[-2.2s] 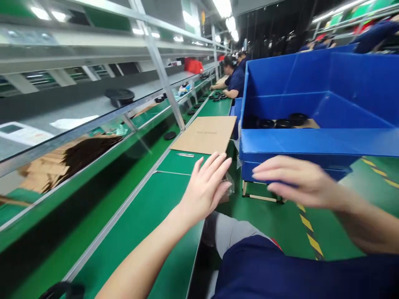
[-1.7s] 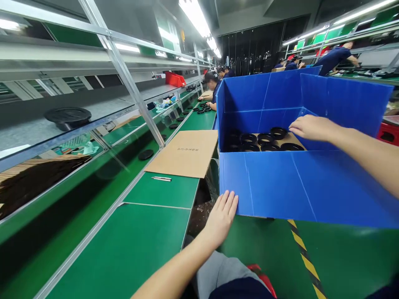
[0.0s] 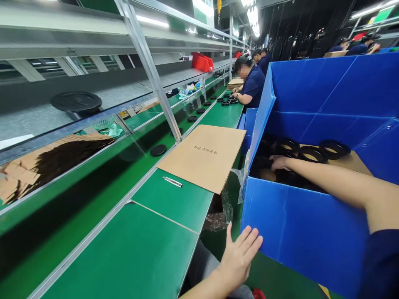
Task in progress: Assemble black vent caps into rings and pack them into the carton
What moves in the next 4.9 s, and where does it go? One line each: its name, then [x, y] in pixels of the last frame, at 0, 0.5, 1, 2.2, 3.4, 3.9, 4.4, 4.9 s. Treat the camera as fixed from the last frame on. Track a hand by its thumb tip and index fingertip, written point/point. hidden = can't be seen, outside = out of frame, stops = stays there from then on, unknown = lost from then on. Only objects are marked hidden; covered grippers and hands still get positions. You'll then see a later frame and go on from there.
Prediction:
blue corrugated plastic box with flaps: [324, 179] [266, 236] hidden outside [343, 165] [329, 176] [313, 188] [296, 201]
bunch of black plastic rings: [274, 164] [221, 214] outside hidden hidden outside outside outside
bunch of black plastic rings: [337, 178] [337, 178] [337, 178] [337, 178] hidden hidden [156, 216] outside
left hand: [245, 255]/[261, 240] outside/[278, 283] unknown

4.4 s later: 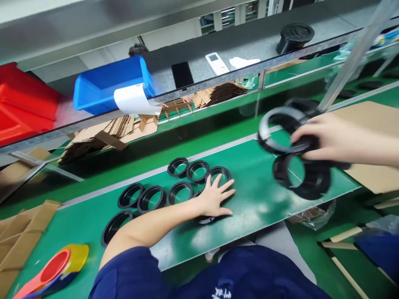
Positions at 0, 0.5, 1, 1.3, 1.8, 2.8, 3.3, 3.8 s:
bunch of black plastic rings: [199, 189] [190, 182] stops
bunch of black plastic rings: [299, 151] [235, 173] hidden hidden hidden [237, 166] stops
bunch of black plastic rings: outside outside outside outside outside outside outside [344, 127]
left hand: [233, 219]/[236, 193] [216, 195]/[227, 185] outside outside outside outside unknown
right hand: [286, 159]/[278, 151] [245, 172]/[239, 161] unknown

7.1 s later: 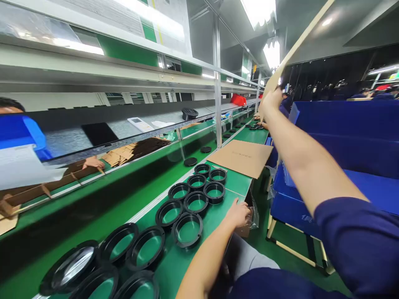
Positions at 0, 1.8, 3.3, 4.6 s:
flat cardboard sheet: [299, 42] [249, 152] [214, 161] [214, 161]
round black vent cap: hidden hidden [174, 161] [196, 247]
left hand: [249, 219]/[249, 220] [251, 217]/[253, 216] [218, 251]/[221, 245] [177, 250]/[182, 235]
right hand: [272, 91]/[272, 87] [260, 167]/[264, 166] [176, 162]/[184, 161] [209, 230]/[207, 234]

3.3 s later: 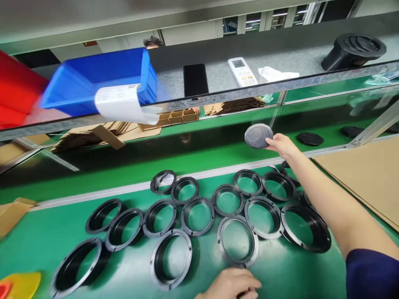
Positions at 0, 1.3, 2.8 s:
round black vent cap: [258, 135] [236, 297] [257, 264]
left hand: outside/[267, 298] [212, 280]/[226, 249] [235, 296]/[239, 265]
right hand: [259, 138]/[272, 142] outside/[257, 292] [247, 297]/[245, 237]

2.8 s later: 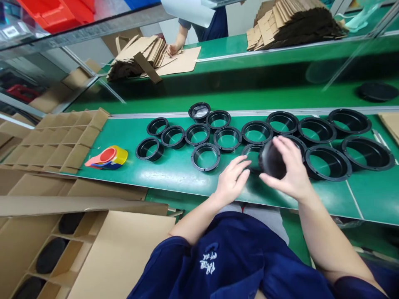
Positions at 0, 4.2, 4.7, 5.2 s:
round black vent cap: [376, 91] [376, 91] [376, 91] [357, 56]
right hand: [257, 176]/[269, 142] [211, 183]/[209, 183] [373, 77]/[369, 83] [336, 76]/[338, 75]

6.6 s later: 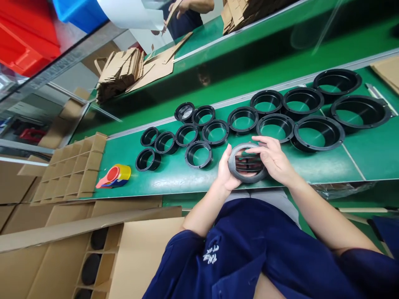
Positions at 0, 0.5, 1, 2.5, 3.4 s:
round black vent cap: [248, 163] [247, 160] [214, 173] [192, 158] [177, 180]
left hand: [230, 145]/[251, 146] [232, 144]/[249, 147] [201, 159]/[218, 161] [178, 165]/[189, 167] [175, 181]/[184, 183]
right hand: [261, 153]/[246, 153] [252, 180]/[246, 155] [215, 193]/[204, 165] [194, 170]/[186, 147] [180, 182]/[169, 160]

